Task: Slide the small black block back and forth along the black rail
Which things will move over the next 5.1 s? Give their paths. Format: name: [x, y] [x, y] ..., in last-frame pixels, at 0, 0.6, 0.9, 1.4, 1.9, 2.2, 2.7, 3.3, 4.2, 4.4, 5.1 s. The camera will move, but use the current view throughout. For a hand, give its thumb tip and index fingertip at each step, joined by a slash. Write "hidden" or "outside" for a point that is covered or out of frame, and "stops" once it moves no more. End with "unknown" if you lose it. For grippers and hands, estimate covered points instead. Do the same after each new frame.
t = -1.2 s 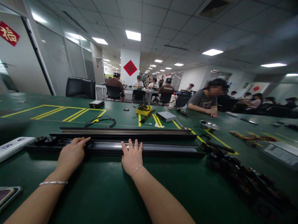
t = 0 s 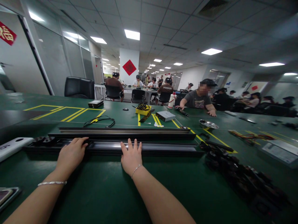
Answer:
small black sliding block: [87, 146] [87, 145] [88, 145] [89, 145] [89, 145] [90, 145] [90, 145] [91, 145] [93, 145] stops
left hand: [86, 142]/[87, 138] [86, 142]/[87, 138] [86, 142]/[86, 139] [87, 142]/[87, 138] [87, 142]/[87, 138] [87, 142]/[88, 138] [88, 142]/[88, 138] [89, 142]/[89, 138] [92, 143]/[91, 138] stops

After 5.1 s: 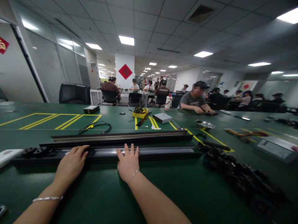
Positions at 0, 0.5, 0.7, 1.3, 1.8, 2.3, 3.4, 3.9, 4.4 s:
small black sliding block: [90, 152] [90, 152] [90, 152] [90, 152] [91, 152] [93, 152] [95, 152] stops

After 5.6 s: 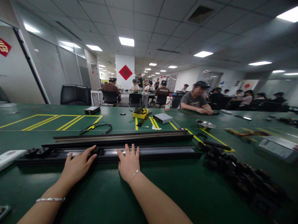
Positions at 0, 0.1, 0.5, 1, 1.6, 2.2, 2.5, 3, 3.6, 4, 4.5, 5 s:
small black sliding block: [99, 152] [99, 152] [100, 151] [101, 151] [101, 151] [103, 151] [103, 152] [103, 152] stops
left hand: [95, 154]/[94, 146] [97, 156]/[94, 146] [98, 158]/[96, 145] [100, 159]/[97, 146] [100, 160]/[97, 145] [101, 160]/[98, 145] [102, 160]/[98, 145] [103, 161]/[99, 145] [104, 161]/[101, 145] stops

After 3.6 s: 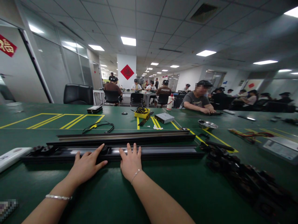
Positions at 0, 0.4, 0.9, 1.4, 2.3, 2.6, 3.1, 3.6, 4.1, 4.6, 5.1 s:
left hand: [106, 160]/[103, 144] [107, 160]/[104, 144] [107, 161]/[104, 144] [107, 161]/[104, 144] [108, 161]/[105, 145] [109, 161]/[106, 144] [109, 161]/[106, 144] [109, 161]/[107, 144] stops
right hand: [121, 159]/[119, 149] [121, 159]/[119, 149] [121, 160]/[119, 149] [121, 160]/[119, 149] [121, 159]/[119, 149] [121, 160]/[119, 149] [121, 160]/[119, 149] [121, 159]/[119, 149] [121, 159]/[120, 149] [123, 159]/[124, 147] [128, 159]/[128, 149]

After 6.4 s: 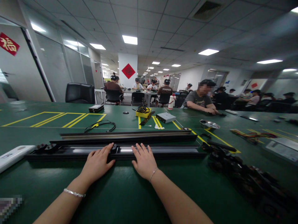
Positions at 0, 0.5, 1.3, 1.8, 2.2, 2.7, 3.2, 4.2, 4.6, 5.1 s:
small black sliding block: [115, 149] [115, 149] [118, 149] [118, 149] [118, 148] [118, 149] [119, 149] [121, 149] stops
left hand: [113, 159]/[113, 143] [113, 158]/[113, 143] [115, 159]/[115, 143] [115, 159]/[115, 143] [116, 159]/[115, 143] [117, 159]/[115, 143] [118, 159]/[117, 143] [119, 160]/[118, 143] stops
right hand: [132, 161]/[132, 147] [148, 152]/[142, 149] [147, 152]/[142, 150] [135, 155]/[134, 147] [135, 159]/[134, 148] [135, 159]/[133, 149] [136, 160]/[133, 150] [135, 160]/[132, 149] stops

